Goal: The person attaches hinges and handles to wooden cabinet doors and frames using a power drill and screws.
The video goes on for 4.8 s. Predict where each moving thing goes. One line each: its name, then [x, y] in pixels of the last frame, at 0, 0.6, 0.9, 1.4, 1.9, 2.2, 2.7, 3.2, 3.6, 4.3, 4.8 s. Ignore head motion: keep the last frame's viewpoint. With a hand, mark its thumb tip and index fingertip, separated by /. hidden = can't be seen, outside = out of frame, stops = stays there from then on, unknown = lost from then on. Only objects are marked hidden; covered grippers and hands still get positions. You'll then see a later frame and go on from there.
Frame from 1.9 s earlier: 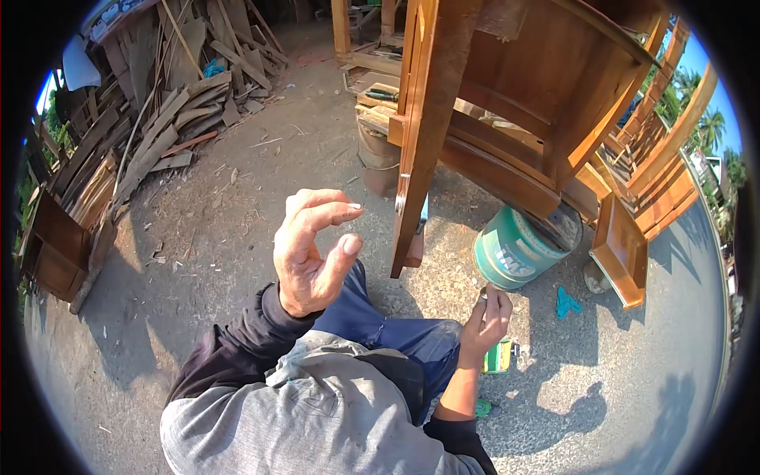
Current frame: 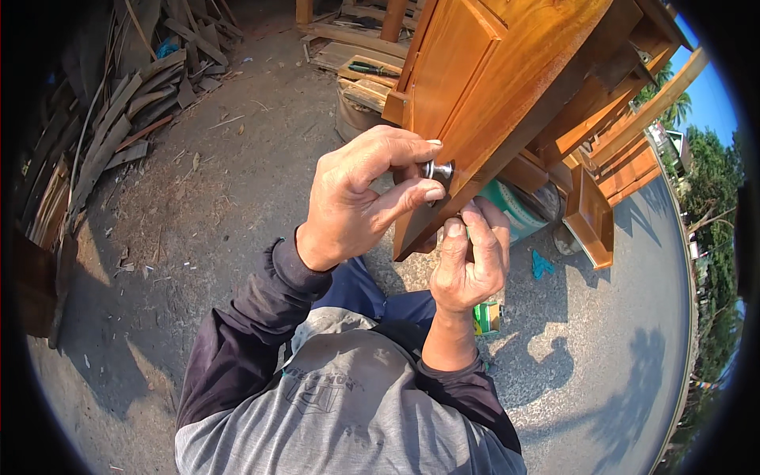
silver cabinet knob: [437, 171] [439, 179] [439, 175] [447, 167] [448, 172] [452, 170] [450, 168] [454, 169] [452, 169] [453, 193] [554, 229]
wooden cabinet door: [499, 83] [491, 87] [492, 86] [496, 80] [502, 78] [500, 78] [498, 79] [503, 71] [500, 66] [520, 95] [545, 100]
left hand: [431, 189]/[425, 145] [422, 177]/[437, 156] [421, 180]/[438, 148] [430, 176]/[441, 151] [443, 192]/[440, 155] [440, 197]/[445, 169] [435, 194]/[445, 168] [438, 194]/[450, 165] [439, 192]/[445, 171] [452, 203]/[451, 184] [520, 224]/[525, 226]
right hand: [453, 221]/[463, 202] [440, 220]/[465, 184] [438, 217]/[469, 186] [441, 207]/[475, 192] [447, 210]/[477, 196] [448, 209]/[478, 195] [445, 208]/[477, 196] [446, 210]/[478, 200] [445, 208]/[477, 197] [509, 216]/[549, 213] [540, 229]/[566, 224]

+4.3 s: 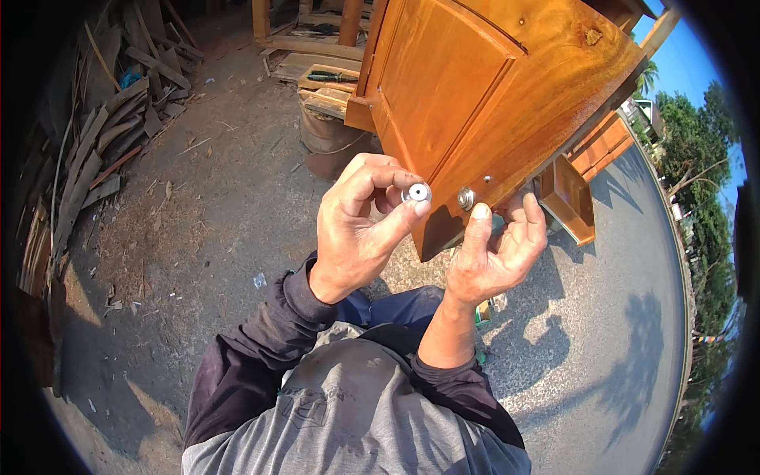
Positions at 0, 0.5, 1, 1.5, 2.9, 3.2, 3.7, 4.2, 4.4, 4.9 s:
silver cabinet knob: [417, 194] [527, 214] [548, 196] [559, 156] [564, 151] [564, 151] [563, 157] [555, 152] [555, 147] [577, 175]
wooden cabinet door: [475, 83] [503, 85] [480, 84] [490, 86] [495, 89] [495, 89] [493, 88] [480, 77] [482, 71] [478, 76]
left hand: [417, 204]/[413, 185] [491, 214]/[497, 215] [470, 222]/[477, 203] [482, 203]/[492, 189] [486, 203]/[496, 190] [487, 202]/[497, 189] [488, 201]/[498, 188] [483, 192]/[489, 187] [481, 193]/[490, 185] [471, 194]/[477, 192]
right hand: [478, 209]/[518, 199] [513, 215]/[539, 207] [539, 199]/[563, 189] [550, 158]/[565, 155] [554, 149]/[570, 147] [555, 147]/[571, 149] [553, 159]/[564, 151] [551, 153]/[566, 145] [546, 149]/[566, 142] [576, 176]/[584, 169]

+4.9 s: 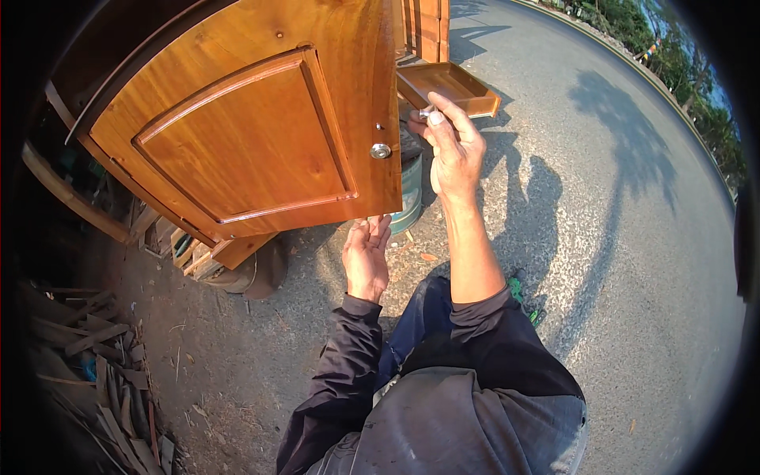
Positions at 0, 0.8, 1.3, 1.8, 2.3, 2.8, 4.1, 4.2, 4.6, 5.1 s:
silver cabinet knob: [426, 114] [386, 172] [367, 159] [343, 248] [334, 285] [335, 271] [339, 271] [342, 274] [339, 281] [333, 283]
wooden cabinet door: [255, 137] [261, 132] [259, 125] [247, 156] [230, 190] [239, 194] [246, 196] [241, 195] [238, 206] [238, 213]
left hand: [363, 225]/[366, 214] [388, 175]/[381, 166] [358, 167]/[356, 152] [336, 268]/[328, 240] [333, 308]/[310, 285] [345, 288]/[334, 277] [349, 279]/[318, 266] [351, 288]/[299, 271] [351, 287]/[302, 276] [345, 294]/[295, 280]
right hand: [425, 119]/[427, 98] [387, 183]/[397, 152] [383, 152]/[386, 123] [369, 238]/[393, 206] [347, 276]/[373, 243] [351, 266]/[378, 238] [360, 263]/[382, 232] [363, 266]/[381, 234] [370, 273]/[378, 240] [369, 278]/[376, 245]

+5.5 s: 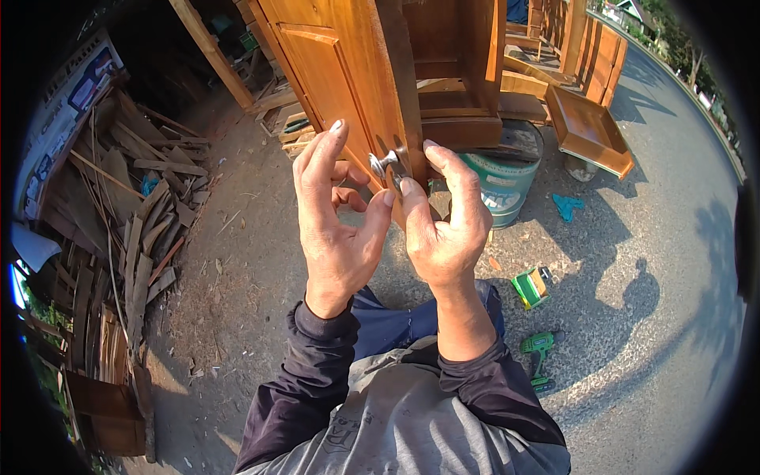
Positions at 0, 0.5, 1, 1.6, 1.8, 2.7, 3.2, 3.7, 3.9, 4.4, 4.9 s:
silver cabinet knob: [382, 163] [385, 160] [383, 160] [388, 154] [391, 155] [396, 152] [395, 149] [395, 151] [375, 165] [299, 198] hidden
wooden cabinet door: [344, 77] [345, 76] [350, 81] [381, 72] [388, 66] [391, 68] [384, 75] [379, 81] [367, 93] [307, 128] [256, 156]
metal cabinet lock with square plate: hidden hidden hidden hidden hidden hidden hidden hidden [390, 187] [346, 207] [238, 244]
left hand: [385, 180]/[366, 145] [384, 173]/[359, 151] [375, 164]/[368, 170] [389, 156]/[378, 176] [402, 170]/[376, 152] [400, 174]/[382, 138] [404, 154]/[391, 169] [408, 167]/[389, 150] [389, 194]/[364, 169] [345, 237]/[311, 212] [237, 246]/[216, 248]
right hand: [417, 181]/[431, 148] [419, 181]/[431, 149] [405, 184]/[427, 150] [415, 184]/[431, 146] [420, 179]/[438, 143] [423, 174]/[441, 136] [423, 177]/[457, 126] [438, 179]/[467, 125] [442, 190]/[425, 152] [350, 235]/[346, 196] [364, 259]/[359, 228]

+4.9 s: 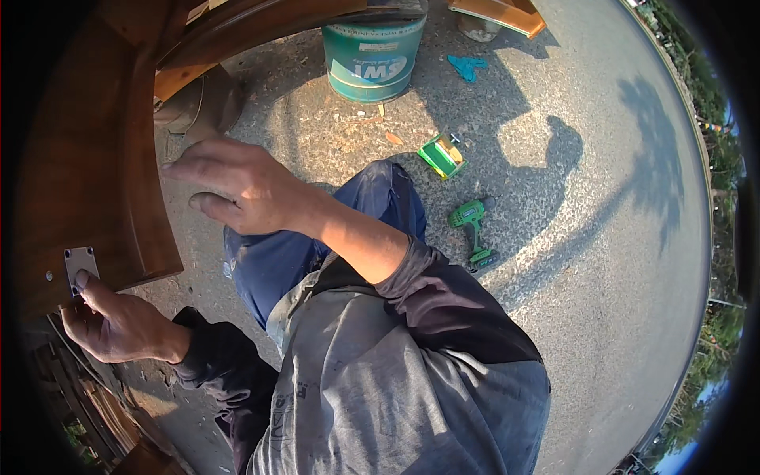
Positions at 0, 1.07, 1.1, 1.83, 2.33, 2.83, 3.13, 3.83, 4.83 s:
wooden cabinet door: [95, 142] [75, 215] [75, 215] [75, 215] [75, 215] [75, 215] [75, 215] [75, 215] [94, 161]
green cordless drill: [471, 226] [471, 226] [471, 226] [471, 226] [471, 220] [418, 227] [369, 242] [330, 245] [103, 290]
small screw: hidden hidden hidden hidden [311, 221] [265, 197] [243, 216] [193, 228] [71, 259]
metal cabinet lock with square plate: [81, 268] [69, 293] stops
left hand: [77, 275]/[71, 288] [271, 237]/[250, 203] [308, 206]/[291, 179] [342, 216]/[342, 221] [301, 217]/[309, 220] [254, 200]/[264, 201] [230, 216]/[245, 215] [166, 253]/[184, 227] [78, 274]/[65, 292]
right hand: [205, 201]/[179, 168] [428, 152]/[433, 153] [421, 158]/[425, 158] [420, 210]/[430, 189] [468, 232]/[492, 211] [412, 238]/[391, 231] [371, 256]/[358, 202] [343, 263]/[327, 227] [211, 266]/[182, 237]

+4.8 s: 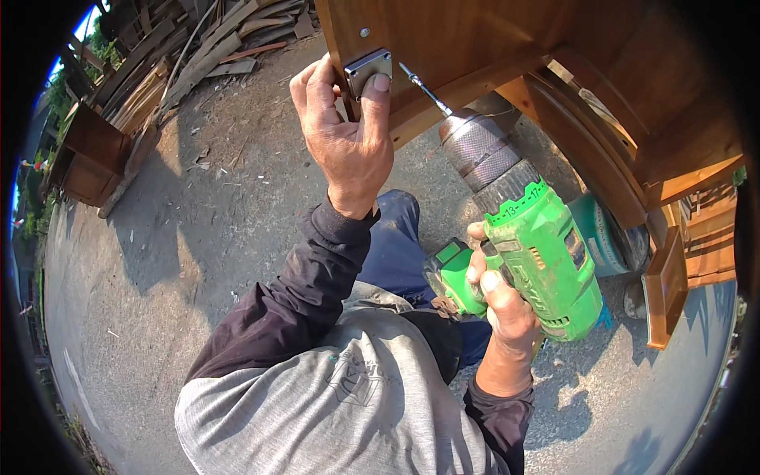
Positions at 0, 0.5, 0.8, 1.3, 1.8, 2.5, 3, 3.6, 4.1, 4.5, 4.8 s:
wooden cabinet door: [439, 42] [429, 42] [425, 39] [423, 43] [424, 51] stops
green cordless drill: [528, 237] [529, 198] [516, 196] [520, 198] [521, 205] [530, 221] [522, 220] [523, 212] stops
small screw: [406, 70] [398, 58] [403, 56] [398, 59] [396, 62] [402, 65] [395, 75] [392, 66] [392, 64] [392, 62] [396, 59]
metal cabinet lock with square plate: [368, 71] [361, 66] [355, 62] stops
left hand: [386, 79]/[347, 53] [374, 73]/[347, 50] [371, 74]/[312, 62] [365, 72]/[325, 80] [365, 73]/[328, 81] [358, 76]/[330, 73] [354, 73]/[331, 73] [354, 73]/[330, 86] [355, 73]/[336, 86] [354, 72]/[333, 89] [355, 70]/[331, 66]
right hand: [487, 280]/[490, 234] [494, 260]/[486, 225] [495, 255]/[484, 221] [489, 255]/[478, 222] [490, 260]/[480, 229] [487, 266]/[482, 237] [484, 267]/[478, 237] stops

